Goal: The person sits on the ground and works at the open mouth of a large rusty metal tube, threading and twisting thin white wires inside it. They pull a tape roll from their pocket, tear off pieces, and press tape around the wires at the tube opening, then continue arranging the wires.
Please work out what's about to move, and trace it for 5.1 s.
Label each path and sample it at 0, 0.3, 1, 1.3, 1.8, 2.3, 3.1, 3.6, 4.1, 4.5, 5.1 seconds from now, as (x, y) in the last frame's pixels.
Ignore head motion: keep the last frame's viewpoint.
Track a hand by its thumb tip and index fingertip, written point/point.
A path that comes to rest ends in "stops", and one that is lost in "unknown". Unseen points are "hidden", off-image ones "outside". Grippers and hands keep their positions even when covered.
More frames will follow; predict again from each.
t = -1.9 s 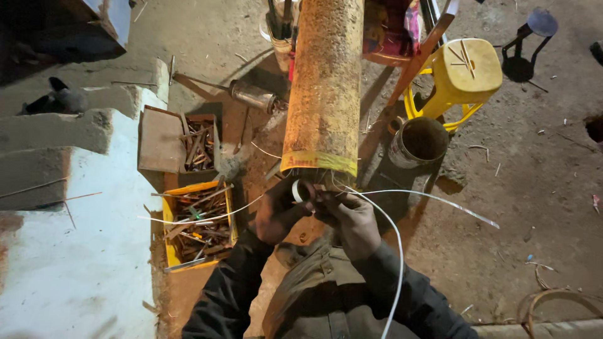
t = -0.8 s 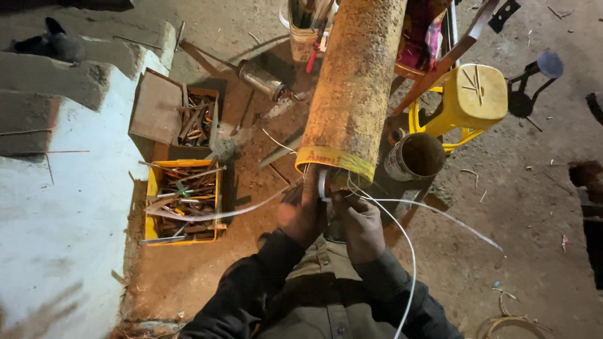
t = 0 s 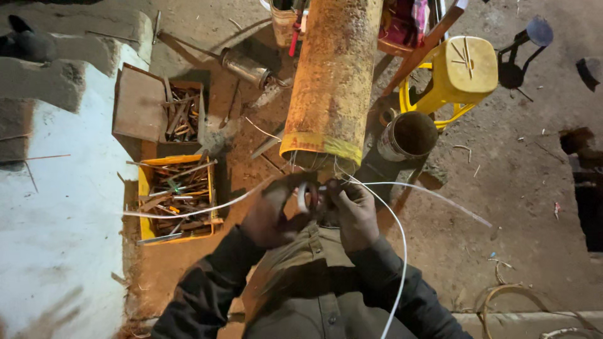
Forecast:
white tape roll: (306, 197) (300, 197) (308, 174) (305, 184) (298, 187) (313, 193) (315, 171) (303, 163) (299, 189) (305, 181) (314, 171)
left hand: (313, 215)/(313, 187) (314, 211)/(319, 186) (312, 184)/(300, 149) (317, 200)/(316, 169) (310, 199)/(314, 168) (315, 208)/(312, 174) (313, 184)/(315, 144) (311, 175)/(314, 156) (305, 206)/(311, 183) (314, 195)/(313, 154) (300, 178)/(297, 155)
right hand: (335, 188)/(328, 188) (334, 188)/(328, 187) (337, 185)/(330, 188) (336, 186)/(329, 186) (326, 187)/(320, 181) (327, 189)/(322, 179) (333, 187)/(327, 181) (328, 185)/(321, 177) (322, 184)/(318, 183) (328, 189)/(323, 185) (331, 186)/(324, 181)

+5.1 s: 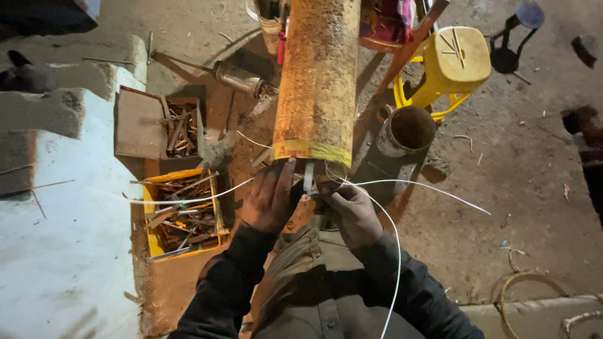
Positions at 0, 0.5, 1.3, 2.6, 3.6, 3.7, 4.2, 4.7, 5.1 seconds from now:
white tape roll: (309, 176) (305, 183) (297, 174) (302, 194) (298, 172) (298, 169) (297, 167) (297, 176) (296, 182)
thin white wires: (337, 186) (335, 187) (327, 191) stops
left hand: (296, 184)/(290, 162) (305, 209)/(300, 170) (299, 189)/(305, 177) (304, 208)/(298, 175) (306, 185)/(312, 172) (305, 182)/(308, 171) (302, 176)/(305, 166) (302, 167)/(306, 163) (294, 175)/(299, 161)
right hand: (328, 189)/(321, 185) (328, 194)/(320, 189) (315, 196)/(311, 189) (319, 201)/(316, 194) (320, 194)/(315, 184) (318, 194)/(312, 182) (319, 195)/(314, 185) (315, 196)/(312, 187) (315, 200)/(310, 189)

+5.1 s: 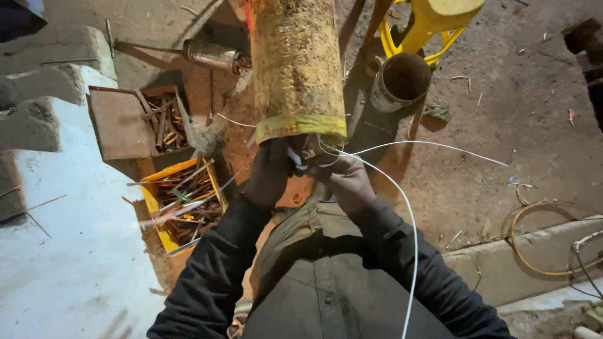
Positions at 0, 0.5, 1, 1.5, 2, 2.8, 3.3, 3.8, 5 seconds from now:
white tape roll: (295, 157) (294, 181) (309, 151) (299, 143) (302, 139) (300, 133) (290, 136) hidden (303, 148)
thin white wires: (331, 162) (333, 160) (335, 160) (333, 158) (334, 149) (333, 149) (328, 147) (319, 155) (333, 139)
left hand: (292, 150)/(294, 134) (303, 200)/(291, 161) (302, 165)/(293, 147) (307, 162)/(308, 143) (309, 152)/(307, 137) (305, 140)/(308, 133) (294, 143)/(305, 134) (303, 181)/(304, 167) (310, 159)/(298, 130)
right hand: (317, 172)/(310, 162) (324, 169)/(318, 162) (325, 166)/(319, 161) (324, 171)/(322, 161) (310, 178)/(307, 160) (314, 170)/(312, 155) (313, 176)/(308, 163) (318, 162)/(317, 155) (325, 159)/(323, 150)

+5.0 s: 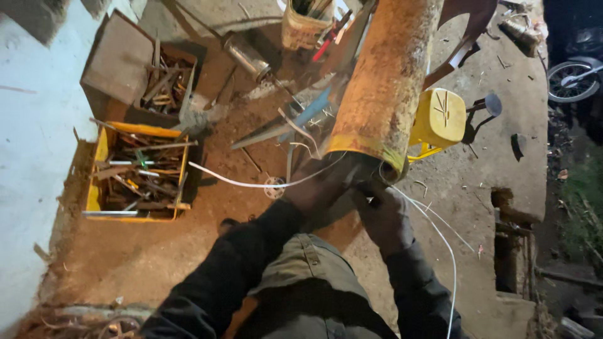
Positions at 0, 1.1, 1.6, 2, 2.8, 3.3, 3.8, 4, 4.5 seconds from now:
white tape roll: (351, 174) (350, 159) (334, 167) (322, 173) hidden hidden (327, 175) (321, 182) (319, 185)
thin white wires: (369, 180) (368, 183) (352, 186) (352, 189) (341, 186) (338, 188) (335, 192) (331, 193) (330, 189)
left hand: (349, 187)/(359, 157) (355, 176)/(358, 152) (333, 158)/(342, 161) (315, 184)/(326, 172) (338, 187)/(339, 162) (337, 197)/(338, 172) (313, 175)/(330, 175) (317, 168)/(330, 175) (313, 189)/(317, 178)
right hand: (353, 193)/(354, 185) (353, 191)/(355, 185) (350, 200)/(349, 191) (346, 195)/(349, 184) (345, 195)/(348, 188) (344, 200)/(347, 190) (339, 203)/(342, 195) (337, 204)/(341, 196) (336, 196)/(334, 187)

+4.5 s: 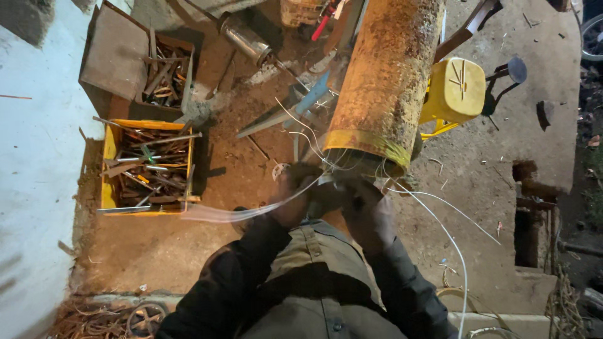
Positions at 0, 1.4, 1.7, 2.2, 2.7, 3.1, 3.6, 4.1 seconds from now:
white tape roll: (325, 179) hidden hidden hidden hidden hidden (339, 178) (346, 178)
thin white wires: (335, 184) (331, 179) (331, 180) (326, 184) (324, 188) (326, 186) stops
left hand: (319, 184)/(322, 171) (326, 183)/(325, 181) (326, 182)/(322, 179) (318, 189)/(309, 193) (310, 196)/(302, 206) (324, 188)/(323, 195) (323, 182)/(325, 176) (321, 189)/(327, 187)
right hand: (342, 191)/(341, 182) (335, 194)/(337, 183) stops

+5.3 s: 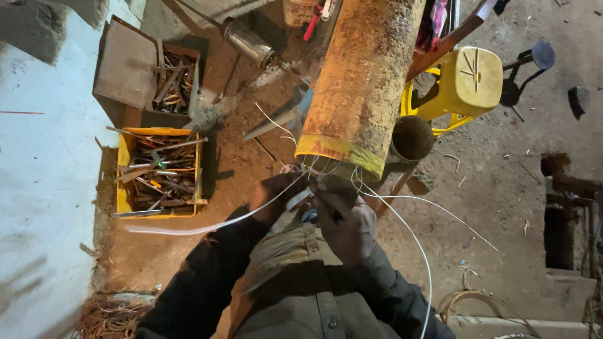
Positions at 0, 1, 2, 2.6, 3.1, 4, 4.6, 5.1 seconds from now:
white tape roll: (299, 199) hidden hidden (319, 174) (299, 181) hidden hidden hidden
left hand: (311, 192)/(315, 183) (303, 196)/(302, 197) (313, 194)/(314, 192) (297, 189)/(318, 183) (316, 182)/(317, 182) (305, 184)/(312, 184) (299, 191)/(294, 193) (313, 190)/(313, 181)

